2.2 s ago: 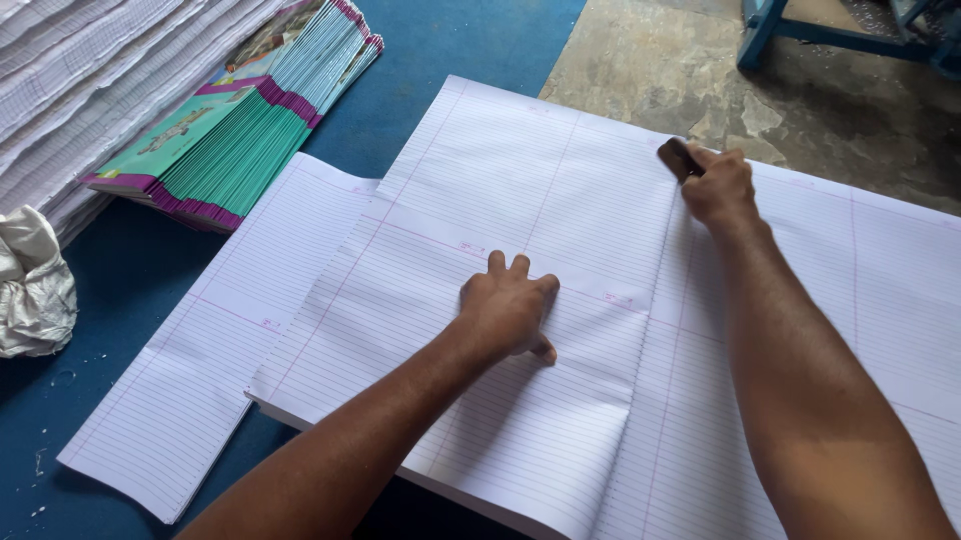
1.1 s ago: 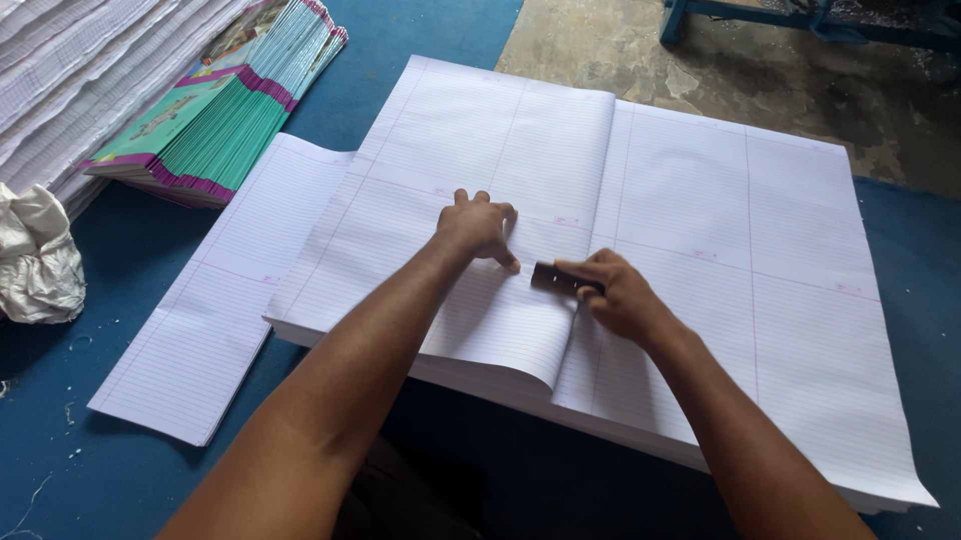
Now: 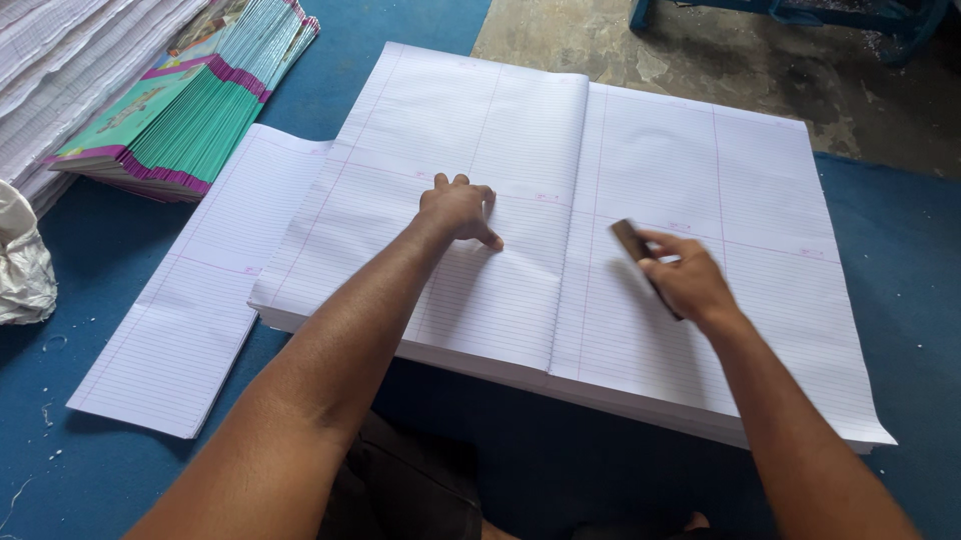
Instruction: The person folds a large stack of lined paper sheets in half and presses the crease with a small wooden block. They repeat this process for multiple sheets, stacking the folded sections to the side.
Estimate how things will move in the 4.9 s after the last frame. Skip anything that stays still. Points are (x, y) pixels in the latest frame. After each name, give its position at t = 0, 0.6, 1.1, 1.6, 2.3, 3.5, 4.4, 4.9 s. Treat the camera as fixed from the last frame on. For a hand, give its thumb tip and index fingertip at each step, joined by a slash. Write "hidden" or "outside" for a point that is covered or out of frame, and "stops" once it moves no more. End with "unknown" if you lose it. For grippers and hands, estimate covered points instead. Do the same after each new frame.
small dark wooden block: (646, 262) (729, 297) (707, 273) stops
folded bunch of lined paper sheets: (443, 202) (439, 202) (443, 203) (491, 204) (513, 208) (484, 197) (472, 197) (470, 198)
left hand: (504, 251)/(488, 203) (504, 252)/(486, 202) (508, 252)/(484, 209) (396, 190)/(390, 177) (405, 205)/(391, 203) (403, 203)/(403, 203) stops
right hand: (642, 267)/(639, 233) (645, 240)/(649, 222) (561, 202)/(577, 219) (596, 201)/(596, 208) (611, 169)/(604, 174) (495, 208)/(535, 170) (466, 211)/(508, 169) (463, 218)/(507, 173)

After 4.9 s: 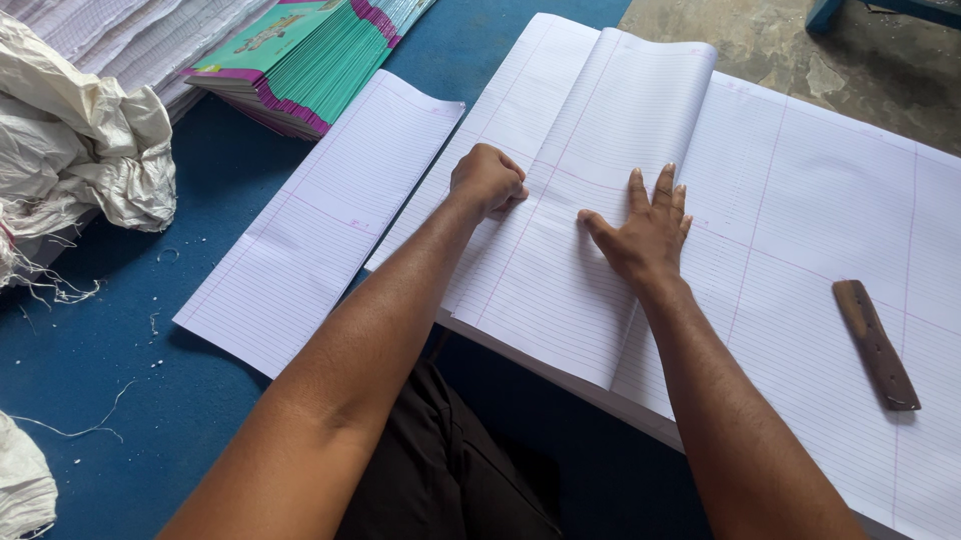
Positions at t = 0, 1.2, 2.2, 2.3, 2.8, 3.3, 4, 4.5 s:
small dark wooden block: (875, 345) hidden (664, 226) (636, 238) (642, 247) (669, 162) (694, 90) (707, 68)
left hand: (524, 187)/(522, 181) (536, 177)/(542, 175) (564, 236)/(563, 178) (561, 239)/(564, 177) (564, 238)/(572, 161) (563, 243)/(578, 164) (559, 249)/(576, 171) (554, 251)/(576, 171)
right hand: (581, 218)/(639, 177) (789, 254)/(799, 243) (674, 252)/(661, 211) (643, 259)/(631, 225) (646, 271)/(640, 238) (676, 187)/(672, 156) (697, 119)/(707, 90) (706, 101)/(723, 73)

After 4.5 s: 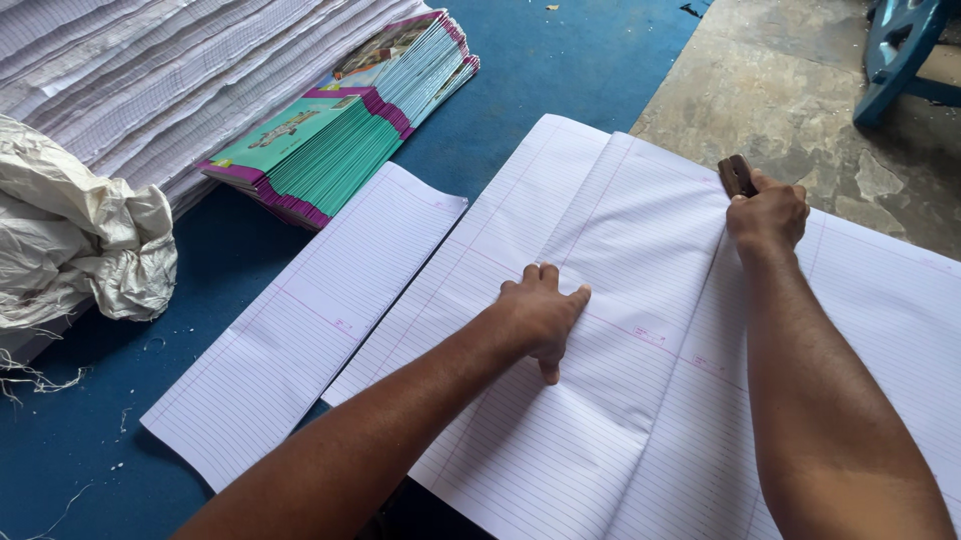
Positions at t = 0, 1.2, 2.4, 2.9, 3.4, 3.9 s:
small dark wooden block: (736, 177) (688, 296) (614, 478) outside outside outside
folded bunch of lined paper sheets: (613, 330) (608, 316) (611, 327) (616, 334) (602, 308) (603, 309)
left hand: (554, 384)/(584, 287) (564, 367)/(585, 272) (564, 353)/(562, 296) (563, 357)/(562, 304) (558, 349)/(564, 291) (553, 344)/(572, 303)
right hand: (737, 203)/(758, 174) (694, 313)/(695, 281) (628, 504)/(609, 460) outside/(592, 525) outside outside

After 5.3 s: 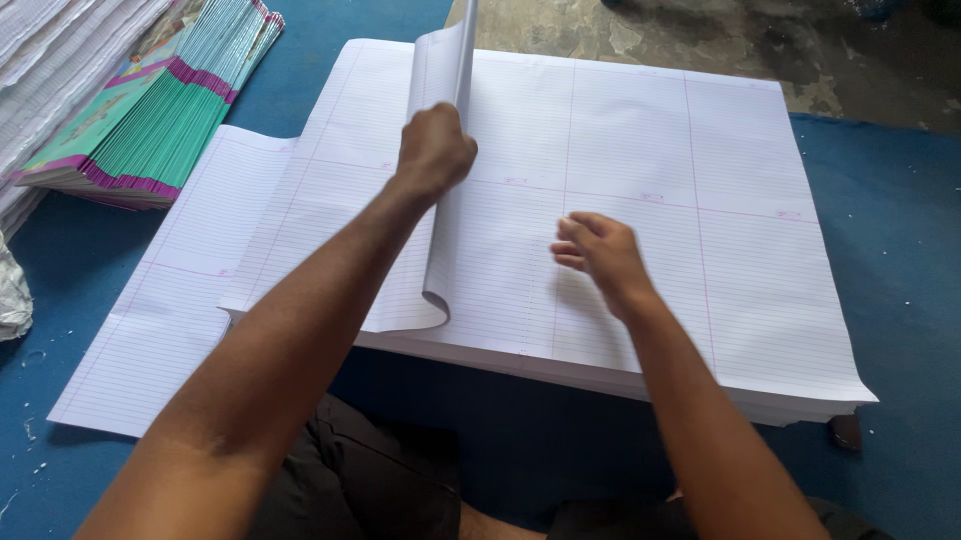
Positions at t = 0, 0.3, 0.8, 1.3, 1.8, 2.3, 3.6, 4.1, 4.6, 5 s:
folded bunch of lined paper sheets: (438, 195) (466, 166) (419, 189) (385, 189) (234, 207) (155, 261) (200, 273) (184, 271) stops
left hand: (461, 139)/(453, 135) (433, 84)/(436, 86) (373, 189)/(372, 193) (344, 185)/(324, 161) (190, 204)/(181, 183) (113, 274)/(105, 252) (151, 296)/(142, 292) (152, 271)/(133, 248) (278, 236)/(279, 221) (369, 245)/(370, 237)
right hand: (565, 219)/(569, 219) (519, 201)/(516, 219) (459, 247)/(474, 247) (410, 239)/(439, 230) (245, 262)/(282, 245) (165, 335)/(212, 309) (197, 368)/(250, 321) (167, 350)/(198, 291) (299, 237)/(308, 218) (421, 266)/(449, 241)

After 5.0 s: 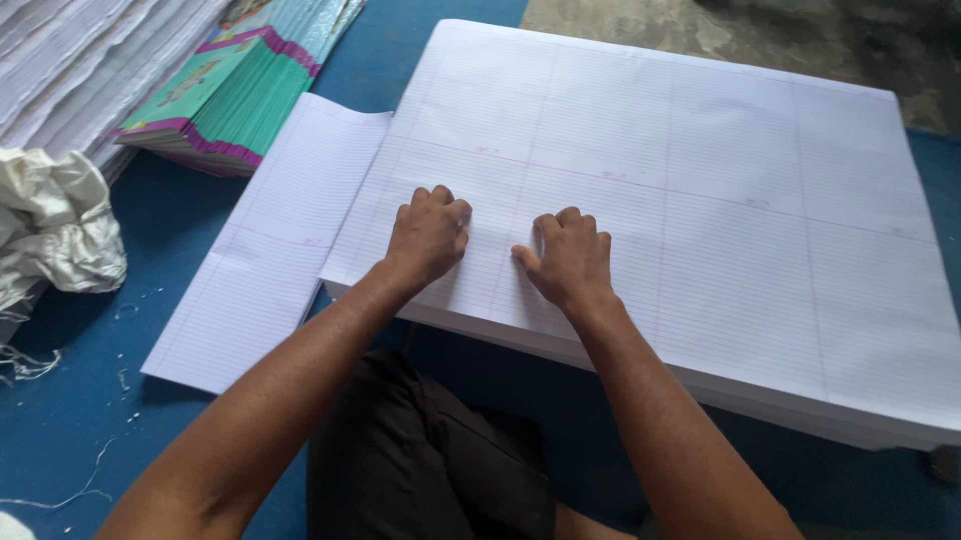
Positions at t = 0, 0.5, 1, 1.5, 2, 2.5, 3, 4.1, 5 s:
left hand: (461, 227)/(462, 219) (567, 247)/(570, 257) (687, 298)/(698, 299) (828, 377)/(809, 355) (877, 430)/(887, 391) (880, 426)/(899, 386) (880, 429)/(901, 389) outside/(960, 400) outside/(950, 356)
right hand: (515, 253)/(542, 230) (672, 290)/(697, 266) (878, 346)/(906, 334) (939, 382)/outside (960, 383)/outside outside outside outside outside

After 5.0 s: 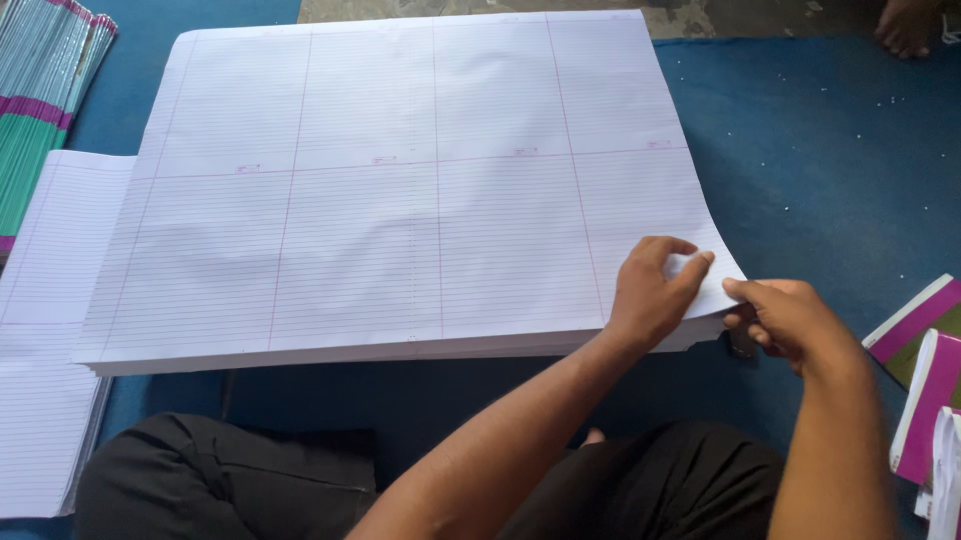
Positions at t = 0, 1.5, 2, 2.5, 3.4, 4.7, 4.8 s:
left hand: (708, 256)/(692, 253) (554, 121)/(585, 131) (642, 114)/(599, 116) (645, 121)/(603, 115) (662, 128)/(637, 120) stops
right hand: (728, 279)/(726, 309) (692, 330)/(730, 340) stops

